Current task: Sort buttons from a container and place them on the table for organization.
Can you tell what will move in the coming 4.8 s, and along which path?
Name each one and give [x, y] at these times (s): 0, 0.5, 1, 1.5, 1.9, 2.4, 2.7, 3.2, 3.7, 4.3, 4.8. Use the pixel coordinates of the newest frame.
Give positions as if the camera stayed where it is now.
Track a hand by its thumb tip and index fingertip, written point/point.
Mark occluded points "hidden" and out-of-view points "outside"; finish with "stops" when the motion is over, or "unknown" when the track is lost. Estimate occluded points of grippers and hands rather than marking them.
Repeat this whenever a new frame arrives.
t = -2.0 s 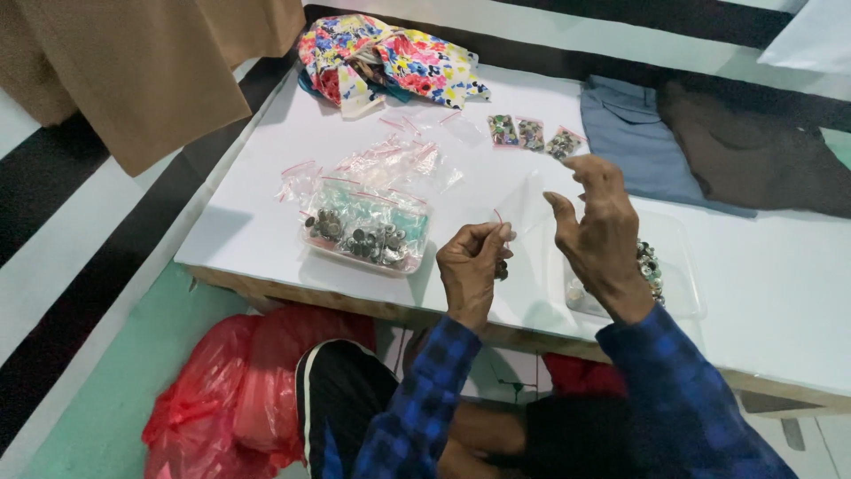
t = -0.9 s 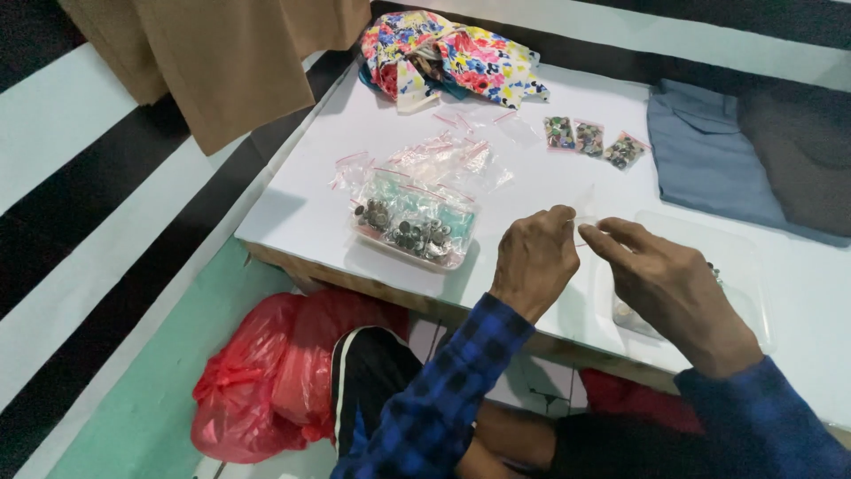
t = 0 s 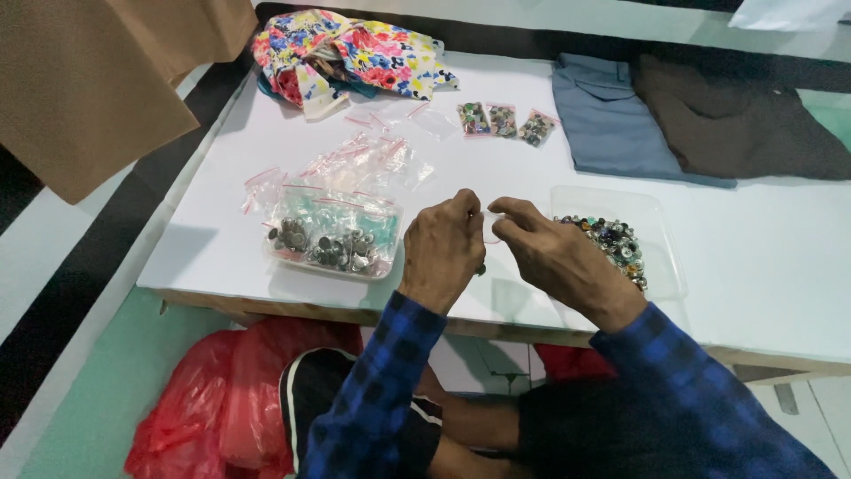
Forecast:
small clear zip bag: [488, 229] [481, 219] [481, 227] [484, 230] [475, 247] [448, 241] [447, 242] [449, 240] [447, 240] stops
dark metal buttons: hidden hidden hidden hidden hidden [490, 251] [490, 251] [492, 250] [503, 236] [430, 256] [435, 251]
left hand: [475, 219]/[479, 216] [458, 223]/[463, 213] [462, 229]/[466, 218] [475, 244]/[496, 222] [463, 248]/[475, 240] [443, 234]/[446, 230] [445, 229]/[449, 223] [444, 231]/[446, 229] [439, 232]/[443, 228] [433, 228]/[438, 220] [434, 227]/[440, 224]
right hand: [510, 232]/[492, 231] [513, 236]/[500, 234] [507, 234]/[483, 231] [531, 231]/[500, 226] [506, 243]/[482, 239] [501, 238]/[490, 216] [497, 266]/[486, 243] [498, 260]/[493, 248] [501, 241]/[503, 230] [487, 222]/[479, 212] [499, 258]/[481, 245]

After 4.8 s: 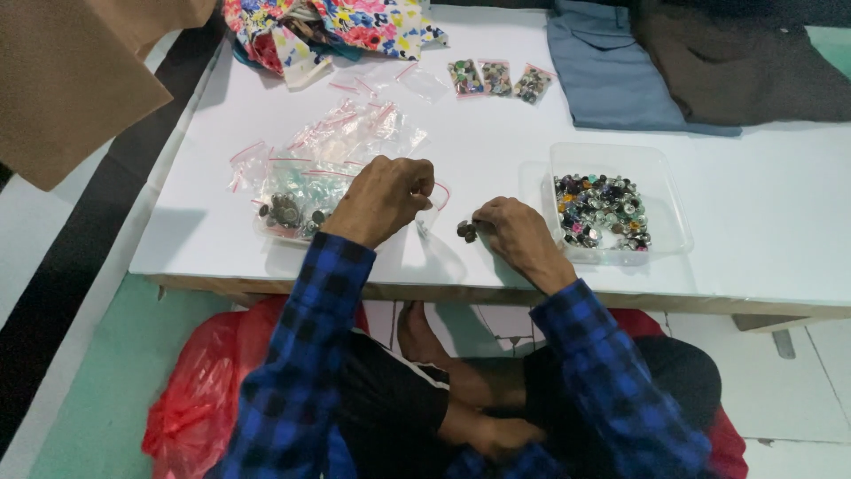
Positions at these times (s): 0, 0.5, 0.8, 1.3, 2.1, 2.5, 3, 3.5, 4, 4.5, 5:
small clear zip bag: [428, 213] [431, 213] [429, 212] [424, 210] [426, 211] [417, 208] [421, 209] [424, 211] [441, 209] [444, 214] [438, 197]
dark metal buttons: [476, 222] [448, 187] [423, 219] hidden hidden hidden hidden hidden hidden hidden hidden
dark metal buttons: hidden [469, 231] [469, 231] [474, 225] [432, 186] hidden hidden hidden hidden hidden hidden
dark metal buttons: [465, 232] [465, 232] [465, 232] [465, 232] [465, 232] [448, 232] [462, 211] [410, 225] [430, 226] [432, 232] [428, 218]
left hand: [420, 202]/[427, 198] [425, 204]/[428, 198] [418, 200]/[423, 193] [414, 202]/[421, 192] [419, 201]/[422, 195] [402, 197]/[410, 193] [405, 199]/[414, 197] [414, 202]/[419, 196] [438, 203]/[429, 179] [432, 185]/[429, 188] [425, 177]/[420, 177]
right hand: [492, 229]/[473, 217] [454, 189]/[442, 174] [452, 180]/[445, 162] [476, 232]/[473, 219] [444, 186]/[435, 173] [460, 233]/[449, 218] [464, 216]/[462, 202] [443, 191]/[425, 172] [448, 202]/[443, 164] [446, 199]/[436, 190] [449, 216]/[450, 201]

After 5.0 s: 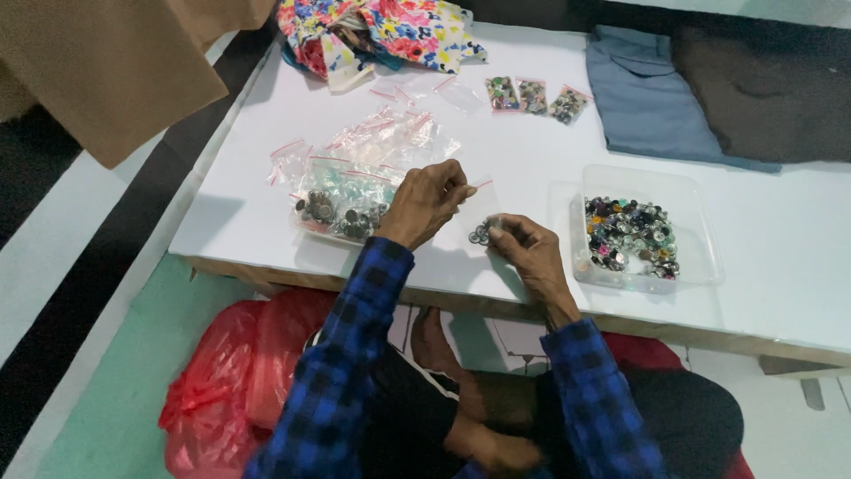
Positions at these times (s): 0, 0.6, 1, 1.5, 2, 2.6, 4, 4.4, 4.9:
small clear zip bag: [480, 213] [495, 210] [488, 211] [489, 230] [466, 206] [349, 202] [365, 212] [371, 212] [365, 197]
dark metal buttons: [481, 234] [499, 229] [492, 225] [485, 245] [458, 237] hidden hidden hidden hidden
left hand: [470, 192]/[465, 192] [474, 187]/[470, 192] [473, 185]/[466, 193] [479, 208]/[474, 208] [447, 221]/[434, 209] [328, 205]/[318, 206] [350, 207]/[339, 188] [354, 206]/[346, 190] [343, 194]/[334, 170]
right hand: [489, 232]/[490, 218] [496, 224]/[511, 208] [502, 219]/[501, 216] [488, 209]/[488, 204] [477, 173]/[475, 167] [360, 177]/[363, 171] [359, 192]/[351, 185] [364, 195]/[356, 188] [357, 161]/[353, 159]

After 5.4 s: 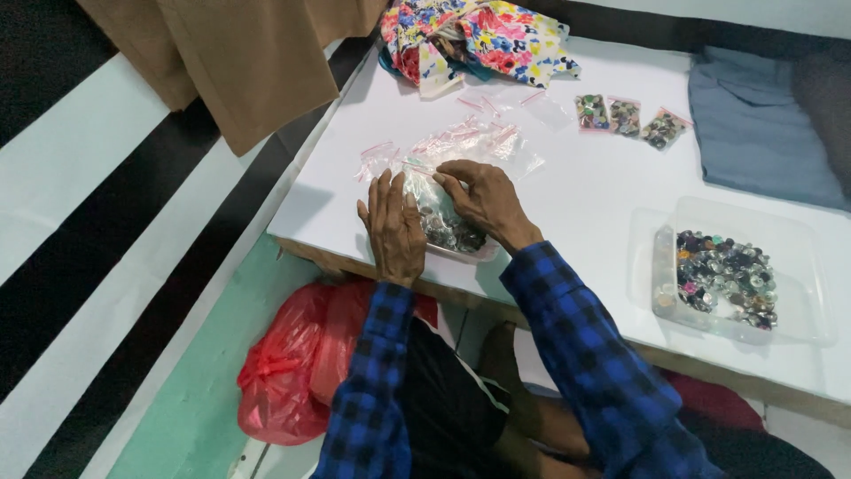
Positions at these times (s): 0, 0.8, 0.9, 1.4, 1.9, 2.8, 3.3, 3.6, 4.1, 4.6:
left hand: [410, 196]/[402, 174] [484, 207]/[479, 176] [557, 230]/[561, 206] [673, 289]/[701, 267] [680, 271]/[722, 244] [689, 274]/[757, 241] [699, 271]/[754, 246] [696, 244]/[738, 240] [695, 239]/[723, 230] [685, 264]/[693, 270]
right hand: [436, 173]/[432, 167] [537, 168]/[532, 163] [603, 178]/[597, 176] [756, 323]/[733, 315] [694, 310]/[701, 299] [745, 281]/[728, 276] [753, 283]/[736, 268] [767, 275]/[751, 262] [743, 256]/[732, 253] [766, 240]/[753, 229]

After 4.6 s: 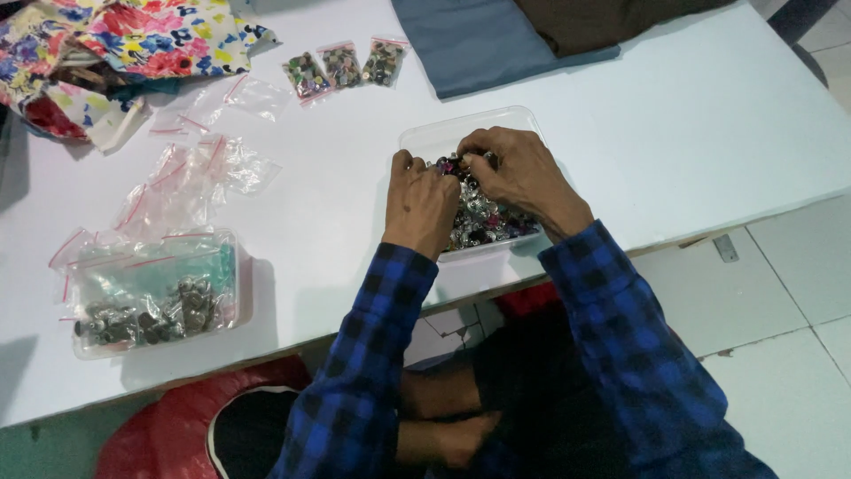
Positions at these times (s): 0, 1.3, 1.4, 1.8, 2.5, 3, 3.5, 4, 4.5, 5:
left hand: [434, 206]/[443, 208] [458, 197]/[463, 171] [461, 194]/[464, 168] [454, 184]/[463, 172] [454, 183]/[462, 173] [465, 194]/[467, 171] [460, 192]/[458, 187] [465, 197]/[461, 183] [456, 182]/[446, 167] [451, 194]/[457, 174]
right hand: [467, 158]/[458, 150] [475, 182]/[461, 185] [478, 182]/[462, 183] [475, 193]/[465, 185] [478, 178]/[474, 183] [475, 173]/[471, 180] [473, 183]/[469, 183] [478, 187]/[468, 178] [470, 226]/[465, 213] [484, 197]/[479, 194]

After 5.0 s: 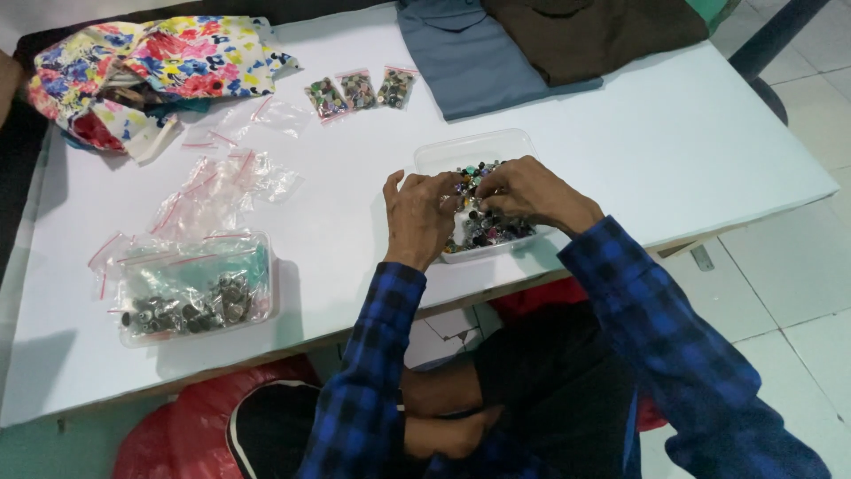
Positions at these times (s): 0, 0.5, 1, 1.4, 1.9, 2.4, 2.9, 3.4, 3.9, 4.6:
left hand: [452, 200]/[458, 182] [465, 199]/[471, 188] [465, 193]/[469, 186] [449, 192]/[464, 167] [452, 185]/[462, 173] [453, 192]/[460, 188] [452, 194]/[461, 186] [452, 195]/[462, 185] [467, 203]/[476, 183] [461, 200]/[469, 188]
right hand: [484, 203]/[479, 200] [476, 195]/[469, 208] [489, 195]/[479, 194] [502, 221]/[492, 210] [503, 208]/[495, 209] [521, 195]/[512, 189] [520, 184]/[506, 185] [507, 209]/[499, 200] [483, 187]/[478, 187] [510, 212]/[502, 195]

